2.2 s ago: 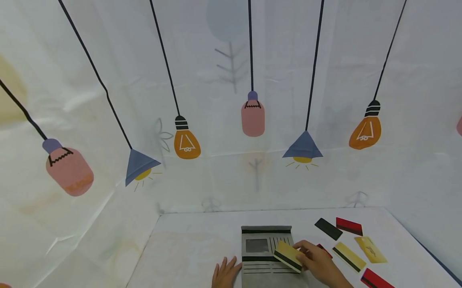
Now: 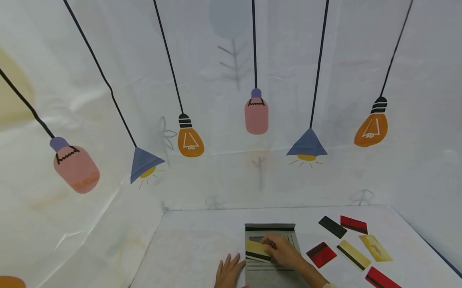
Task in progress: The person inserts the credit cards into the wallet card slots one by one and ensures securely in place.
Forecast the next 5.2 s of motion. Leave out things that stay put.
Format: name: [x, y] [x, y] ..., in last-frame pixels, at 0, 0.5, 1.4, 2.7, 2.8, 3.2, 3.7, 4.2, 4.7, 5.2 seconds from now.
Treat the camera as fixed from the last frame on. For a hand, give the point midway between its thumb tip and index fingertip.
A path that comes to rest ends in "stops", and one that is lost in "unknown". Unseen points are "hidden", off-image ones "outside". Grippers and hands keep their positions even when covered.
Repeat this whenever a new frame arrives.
gold card with black stripe: [258, 251] [256, 249] [260, 253] [259, 258] stops
right hand: [263, 250] [262, 250] [265, 253] [265, 261] [265, 262] [265, 263] [266, 264] [266, 265] [265, 265] [281, 264]

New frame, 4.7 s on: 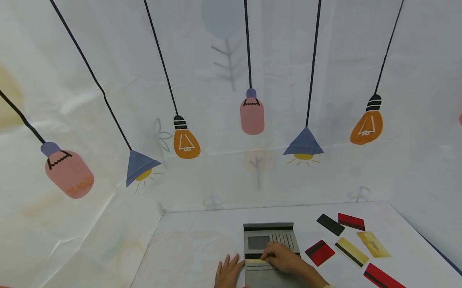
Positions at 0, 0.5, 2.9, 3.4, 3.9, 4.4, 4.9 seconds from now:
red card with black stripe: [383, 278] [383, 278] [383, 278] [383, 278] [377, 275] [373, 273] [338, 266]
right hand: [264, 265] [280, 264] unknown

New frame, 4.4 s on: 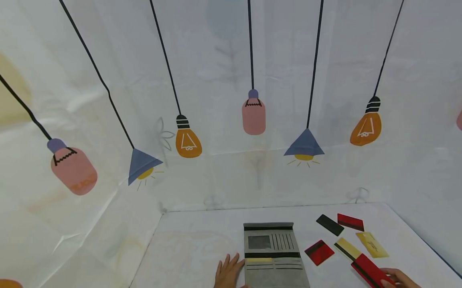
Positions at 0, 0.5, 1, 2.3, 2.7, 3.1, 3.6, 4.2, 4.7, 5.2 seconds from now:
red card with black stripe: [372, 273] [337, 265] [305, 256] [261, 248] [258, 250] [258, 252] [261, 253] [261, 255] stops
right hand: outside [349, 275] [314, 261] [269, 253] [265, 255] stops

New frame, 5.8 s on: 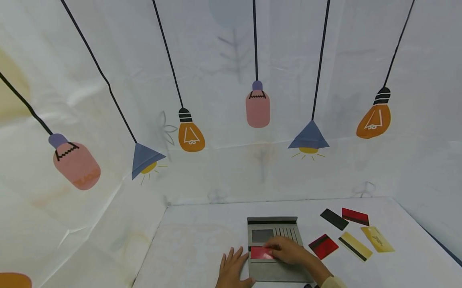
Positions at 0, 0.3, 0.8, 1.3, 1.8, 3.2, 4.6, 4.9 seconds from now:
right hand: [267, 255] [266, 258] [269, 259] [270, 260] [270, 261] [270, 261] [325, 244] [343, 244]

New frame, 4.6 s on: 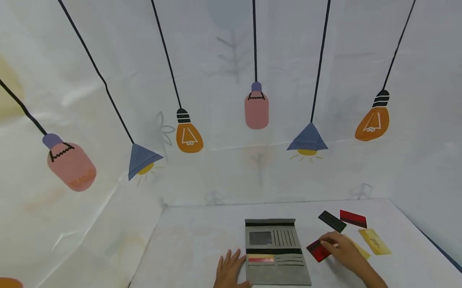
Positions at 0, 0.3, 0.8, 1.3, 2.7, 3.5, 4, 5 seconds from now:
red card with dark band: [319, 250] [319, 250] [320, 250] [321, 250] [320, 247] [298, 250] [287, 250] [263, 250]
right hand: [323, 247] [341, 246] [327, 248] [328, 255] [331, 248] [307, 250] [296, 251] [272, 253]

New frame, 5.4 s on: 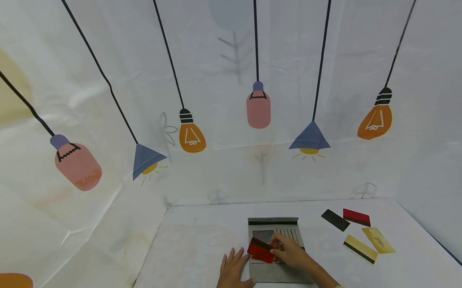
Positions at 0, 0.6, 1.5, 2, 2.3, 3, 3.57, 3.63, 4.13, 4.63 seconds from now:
red card with dark band: [261, 250] [265, 253] [265, 255] [265, 255] [265, 255] [265, 255] [265, 257] stops
right hand: [271, 254] [273, 254] [272, 255] [272, 256] [272, 256] [273, 255] [272, 257] [272, 258] [274, 263] [275, 263]

